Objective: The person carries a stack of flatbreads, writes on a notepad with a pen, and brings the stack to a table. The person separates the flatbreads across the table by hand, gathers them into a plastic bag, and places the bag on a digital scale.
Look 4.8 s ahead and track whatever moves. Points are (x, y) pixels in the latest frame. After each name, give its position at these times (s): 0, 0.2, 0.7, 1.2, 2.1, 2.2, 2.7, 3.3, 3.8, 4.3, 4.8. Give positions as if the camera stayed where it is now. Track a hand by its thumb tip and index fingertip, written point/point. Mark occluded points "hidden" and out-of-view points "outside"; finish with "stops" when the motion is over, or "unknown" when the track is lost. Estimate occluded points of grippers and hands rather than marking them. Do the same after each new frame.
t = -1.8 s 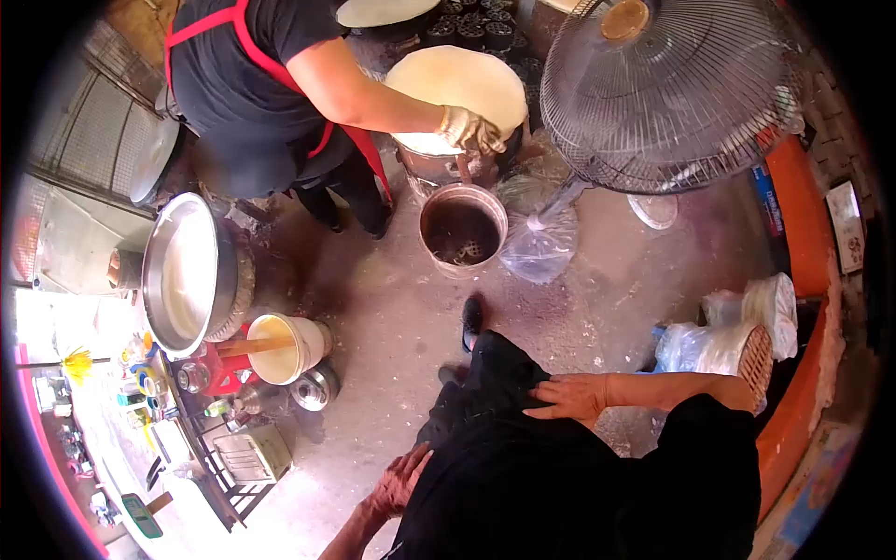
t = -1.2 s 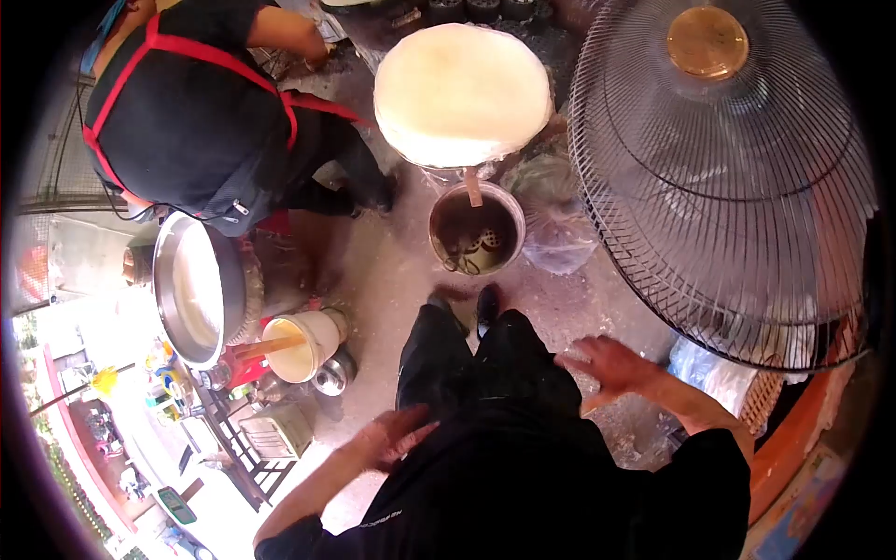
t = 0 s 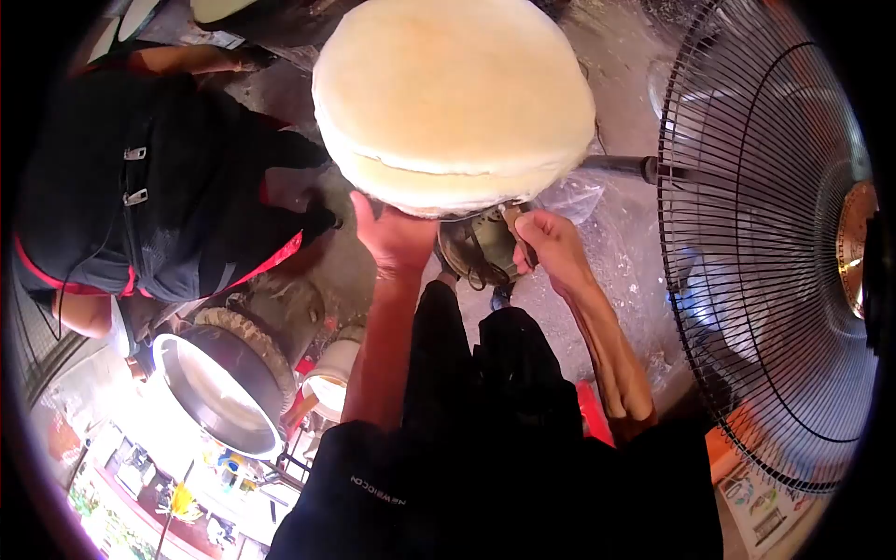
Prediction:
stack of round flatbreads: (454, 105) (449, 107) (455, 106) (454, 113) (453, 118) (453, 127) (462, 299) (430, 459) (398, 508) (348, 534) (324, 531)
left hand: (351, 192)/(406, 156) (343, 180)/(390, 152) (334, 171)/(379, 143) (321, 159)/(364, 140) (297, 116)/(335, 98) (283, 140)/(324, 112) (357, 437)/(367, 382) (441, 522)/(434, 496) (426, 546)/(417, 531) outside/(371, 550) (342, 558)/(335, 546)
right hand: (520, 220)/(516, 235) (540, 201)/(527, 210) (612, 135)/(559, 132) (609, 94)/(567, 90) (584, 109)/(561, 94) (593, 115)/(570, 97) (602, 278)/(564, 240) (462, 473)/(436, 447) (383, 519)/(375, 504) (320, 541)/(322, 532) (298, 533)/(299, 529)

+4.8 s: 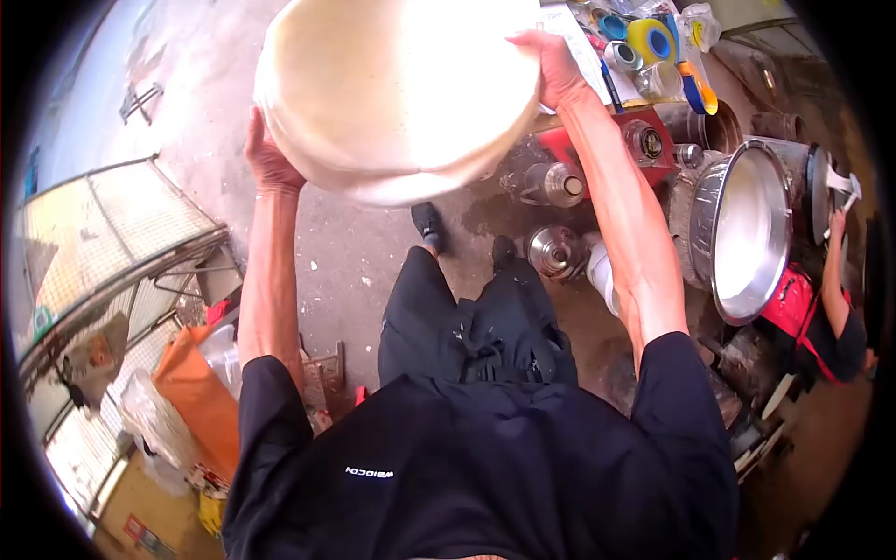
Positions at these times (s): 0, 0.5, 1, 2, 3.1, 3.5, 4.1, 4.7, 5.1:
white pen: hidden hidden hidden (518, 7) (518, 7) (518, 7) outside (579, 64) (575, 69)
left hand: (262, 110)/(306, 89) (288, 239)/(298, 246) (357, 275)/(366, 282) (360, 304)/(367, 307) (367, 286)/(370, 294) (372, 281)/(368, 293) (378, 304)/(380, 308) (384, 314)/(387, 319) (386, 316)/(389, 321)
right hand: (511, 39)/(491, 37) (581, 213)/(585, 236) (555, 247)/(555, 255) (619, 72)/(618, 69) (535, 88)/(537, 83) (557, 69)/(557, 64) outside/(543, 3) (556, 61)/(555, 54) (549, 63)/(552, 59)

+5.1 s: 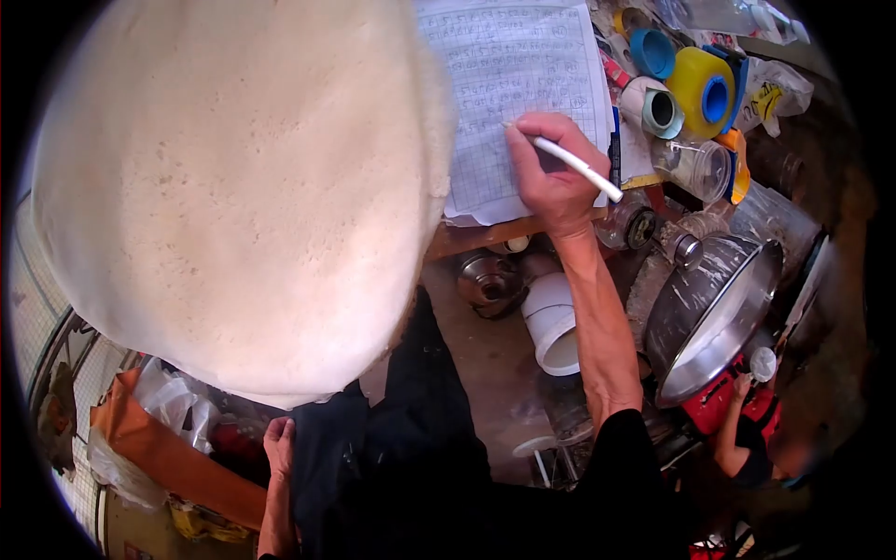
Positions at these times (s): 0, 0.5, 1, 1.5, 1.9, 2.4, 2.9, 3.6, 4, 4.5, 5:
stack of round flatbreads: (241, 189) (241, 189) (241, 189) (241, 189) (241, 189) (241, 189) (176, 214) (236, 451) (284, 528) (316, 547) (381, 541)
white pen: (568, 162) (556, 167) (557, 170) (559, 166) (635, 105) hidden hidden hidden hidden hidden hidden
left hand: (289, 420)/(293, 421) (290, 419)/(293, 423) (289, 419)/(292, 424) (289, 419)/(292, 422) (276, 407)/(281, 413) (110, 331)/(136, 296) (74, 326)/(103, 268) (234, 497)/(227, 474) (311, 545)/(303, 535) (352, 555)/(347, 548) (420, 550)/(417, 544)
right hand: (516, 129)/(526, 124) (508, 131)/(515, 131) (509, 138)/(516, 137) (508, 130)/(517, 130) (578, 90)/(576, 88) (470, 5)/(507, 14) (333, 131)/(392, 74) (230, 481)/(219, 429) (250, 546)/(230, 523) (287, 555)/(282, 546) (357, 553)/(356, 544)

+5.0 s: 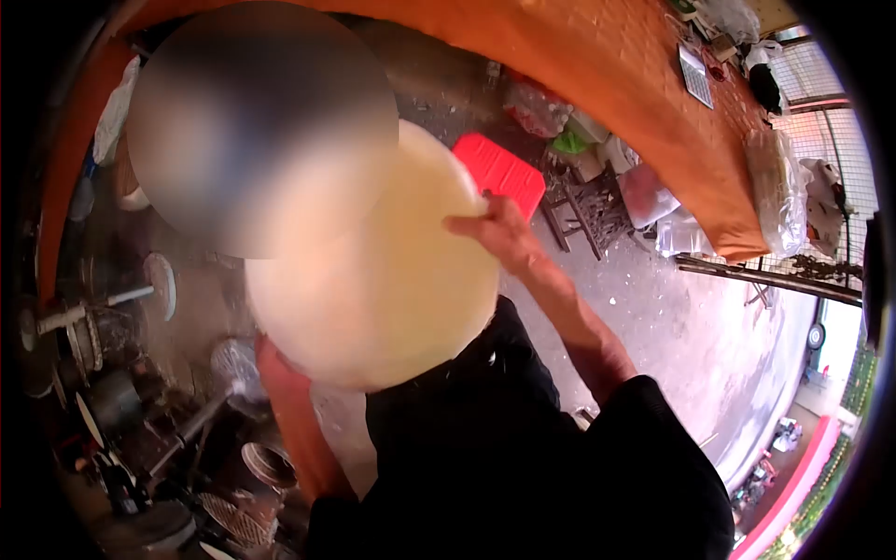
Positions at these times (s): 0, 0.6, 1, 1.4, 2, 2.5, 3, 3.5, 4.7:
stack of round flatbreads: (372, 259) (291, 184) (351, 7) outside outside outside outside outside outside
left hand: (271, 326)/(276, 306) (195, 250)/(207, 235) (237, 41)/(251, 35) outside outside outside outside outside outside
right hand: (453, 224)/(446, 220) (343, 128)/(350, 127) outside outside outside outside outside outside outside

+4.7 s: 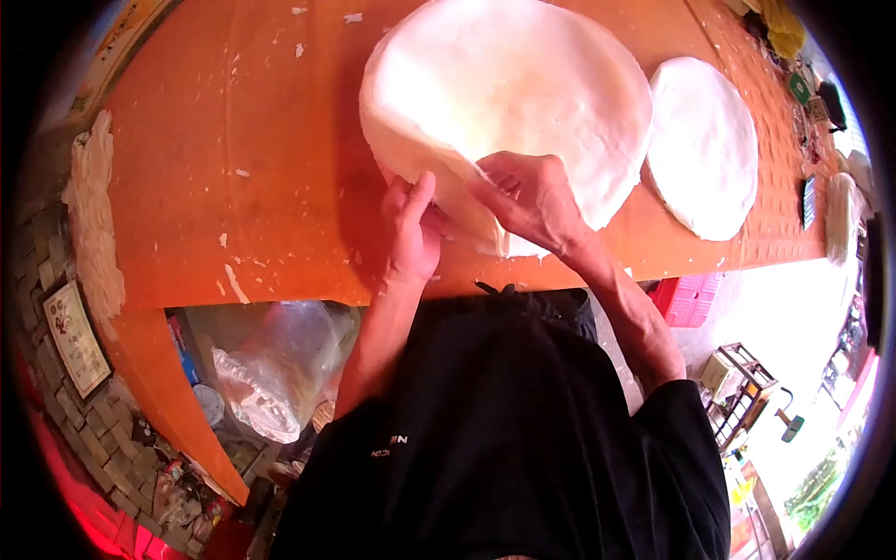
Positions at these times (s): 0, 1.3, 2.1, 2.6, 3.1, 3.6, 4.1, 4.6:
stack of round flatbreads: (504, 123) (523, 108) (502, 128) (518, 104) (526, 112) (526, 112) (518, 110) (508, 111)
thin round flatbread: (507, 112) (719, 31) (673, 56) stops
thin round flatbread: hidden hidden (579, 43) outside outside stops
thin round flatbread: hidden hidden hidden hidden (606, 29) (704, 12) (711, 57) (711, 57)
left hand: (425, 175)/(430, 150) (411, 178)/(431, 154) (418, 190)/(411, 169) (421, 174)/(427, 152) (427, 173)/(438, 164) (373, 192)/(378, 182) (427, 155)/(436, 132) (399, 156)/(409, 139)
right hand: (472, 190)/(479, 175) (689, 64)/(685, 46) outside (626, 4)/(634, 3) (712, 12)/(699, 1) (716, 81)/(714, 68) (503, 196)/(508, 138) (496, 187)/(493, 141)

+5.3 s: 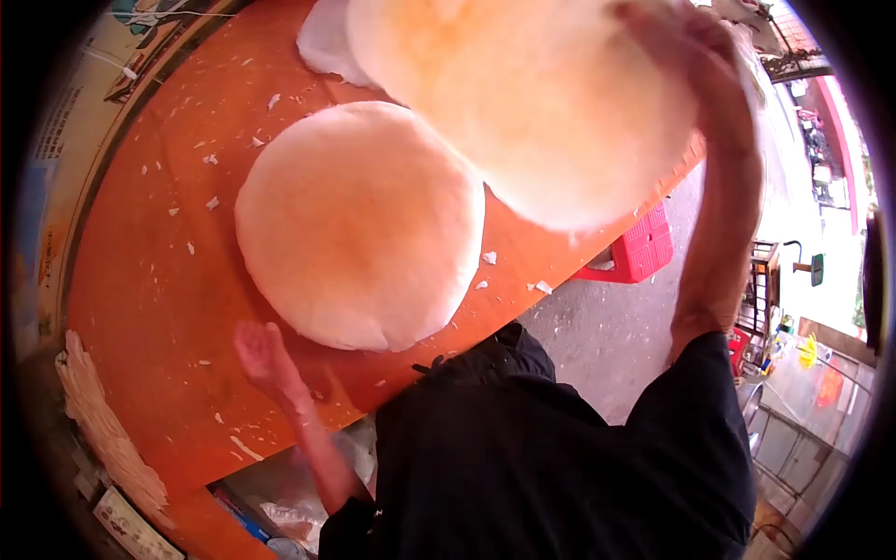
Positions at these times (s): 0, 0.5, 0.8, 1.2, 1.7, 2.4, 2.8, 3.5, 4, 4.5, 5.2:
thin round flatbread: (498, 37) (498, 37) (498, 37) (512, 19) (463, 34) (469, 66) (469, 66) (469, 66) hidden hidden hidden
thin round flatbread: (525, 98) (584, 114) (560, 157) stops
thin round flatbread: hidden hidden hidden hidden hidden hidden (361, 233) (360, 234) (383, 241) (474, 122) (474, 122)
left hand: (270, 326)/(251, 319) (361, 282)/(347, 261) (361, 287)/(345, 268) (341, 305)/(320, 293) (303, 324)/(290, 319) (276, 321)/(278, 319) (278, 313)/(286, 309) (273, 311)/(282, 303) (273, 309)/(286, 296) (271, 310)/(282, 300) (268, 319)/(276, 287)
right hand: (650, 25)/(632, 17) (588, 189)/(579, 181) (556, 181)/(561, 162) (487, 73)/(501, 59) outside (502, 80)/(510, 68) (469, 193)/(475, 183) (446, 215)/(458, 195) (513, 84)/(507, 69) (422, 261)/(423, 219) (335, 303)/(341, 293)

